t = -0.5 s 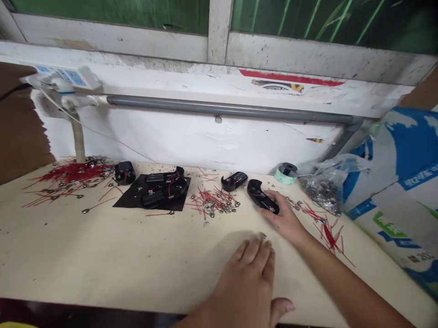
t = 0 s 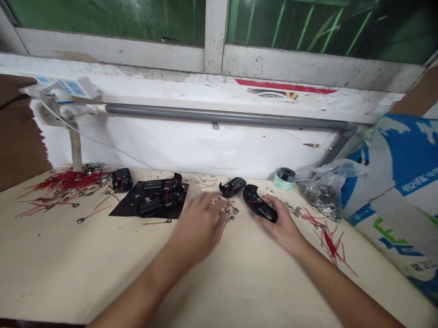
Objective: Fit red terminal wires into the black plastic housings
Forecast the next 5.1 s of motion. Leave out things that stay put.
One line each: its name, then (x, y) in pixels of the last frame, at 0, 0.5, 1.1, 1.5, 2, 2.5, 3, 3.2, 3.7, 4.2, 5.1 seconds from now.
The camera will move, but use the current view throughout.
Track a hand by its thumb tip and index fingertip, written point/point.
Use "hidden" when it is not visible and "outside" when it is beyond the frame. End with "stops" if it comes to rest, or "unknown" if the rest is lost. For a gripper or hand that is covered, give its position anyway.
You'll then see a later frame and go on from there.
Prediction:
black plastic housing: (259, 204) (247, 204) (229, 204) (229, 202) (226, 200) (232, 222) (238, 230) (235, 227) (236, 231) (228, 241) (224, 241)
bunch of red terminal wires: (224, 208) (224, 208) (208, 208) stops
left hand: (226, 215)/(228, 203) (229, 200)/(231, 187) (222, 204)/(216, 190) (227, 211)/(212, 198) (227, 212)/(208, 199) (237, 245)/(232, 211) (240, 258)/(238, 227) (240, 256)/(233, 229) (229, 219)/(229, 223) (229, 216)/(232, 219) (231, 216)/(230, 223)

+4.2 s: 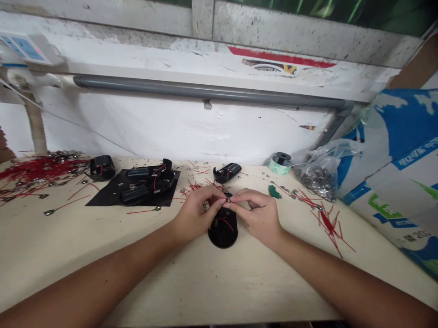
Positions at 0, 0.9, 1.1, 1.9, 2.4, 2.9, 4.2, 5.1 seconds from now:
right hand: (227, 204)/(229, 202) (226, 206)/(225, 208) (226, 206)/(226, 208) (224, 207)/(222, 206) (225, 208)/(222, 209) (225, 206)/(224, 201) (227, 206)/(223, 207) (237, 213)/(214, 204)

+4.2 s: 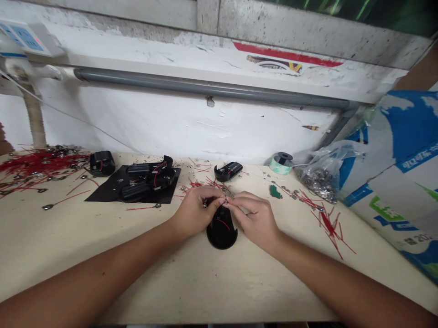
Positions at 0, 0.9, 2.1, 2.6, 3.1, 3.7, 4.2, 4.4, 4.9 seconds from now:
black plastic housing: (222, 227) (222, 223) (217, 232) (229, 209) stops
red wire with metal terminal: (225, 200) (224, 198) (227, 198) (224, 195) (230, 200) (231, 200) (234, 203) (234, 203) (230, 200)
left hand: (226, 198)/(228, 205) (222, 198)/(226, 196) (229, 204)/(230, 202) (225, 199)/(229, 194) (229, 205)/(233, 194) (229, 202)/(231, 195) (232, 202)/(236, 204) (232, 201)/(235, 205) (229, 198)/(232, 195)
right hand: (228, 205)/(224, 206) (238, 212)/(215, 202) (227, 196)/(232, 201) (235, 187)/(242, 180) (229, 196)/(240, 182) (229, 193)/(241, 181) (236, 189)/(240, 182) stops

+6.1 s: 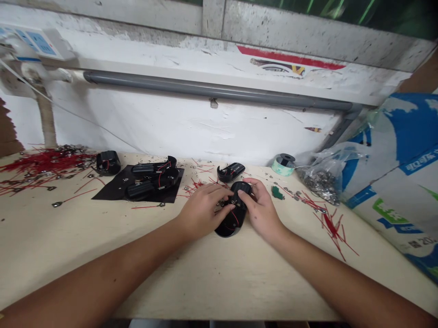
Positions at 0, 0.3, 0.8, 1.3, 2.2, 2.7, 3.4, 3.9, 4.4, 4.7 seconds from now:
black plastic housing: (233, 210) (231, 211) (230, 212) (232, 213) (234, 217) stops
left hand: (231, 205)/(237, 198) (232, 204)/(239, 206) (227, 201)/(230, 205) (227, 203)/(230, 211) (231, 205)/(231, 211) (231, 208)/(235, 208) (231, 206)/(232, 209) (230, 205)/(232, 209) (231, 207)/(233, 213) (232, 207)/(234, 213)
right hand: (238, 189)/(243, 180) (237, 189)/(242, 182) (236, 190)/(241, 182) (239, 190)/(241, 181) (238, 191)/(237, 183) stops

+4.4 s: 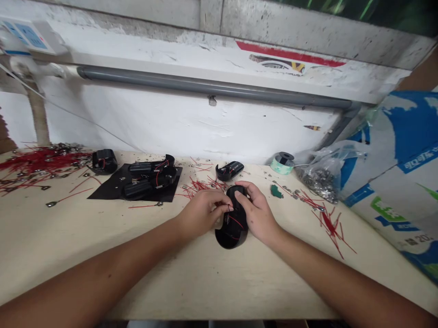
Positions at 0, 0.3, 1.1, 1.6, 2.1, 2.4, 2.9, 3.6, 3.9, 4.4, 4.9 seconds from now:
black plastic housing: (233, 218) (233, 217) (233, 217) (232, 216) (233, 217) (232, 218) (232, 217) (236, 208) (233, 206) (234, 206) (236, 209)
left hand: (229, 207)/(232, 212) (230, 206)/(232, 212) (227, 205)/(232, 207) (225, 205)/(227, 209) (225, 205)/(231, 212) (224, 210)/(227, 214) (227, 210)/(228, 213) (233, 198)/(229, 201) (230, 196)/(225, 199) (230, 197)/(225, 198) (234, 199)/(227, 199)
right hand: (236, 190)/(235, 184) (236, 190)/(236, 184) (237, 189)/(236, 183) (236, 190)/(235, 183) (236, 190)/(236, 184) (235, 190)/(234, 184) (235, 190)/(235, 182) (235, 192)/(234, 179) (233, 198)/(232, 177) stops

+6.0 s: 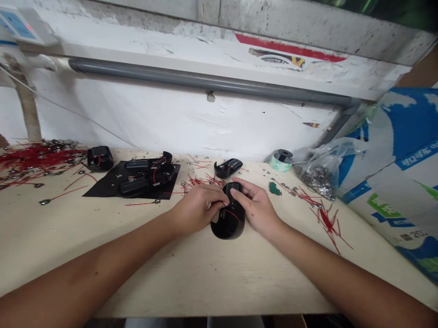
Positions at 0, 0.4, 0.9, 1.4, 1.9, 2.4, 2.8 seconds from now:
black plastic housing: (229, 212) (228, 214) (230, 210) (231, 205) (228, 199) (230, 202) (230, 204)
left hand: (225, 201)/(233, 209) (223, 205)/(231, 212) (225, 203)/(231, 197) (231, 195)/(228, 196) (227, 190)/(219, 195) (228, 193)/(220, 197) (229, 195)/(221, 196)
right hand: (230, 189)/(230, 177) (228, 190)/(228, 178) (231, 188)/(231, 177) (230, 190)/(233, 171) (228, 192)/(227, 193) stops

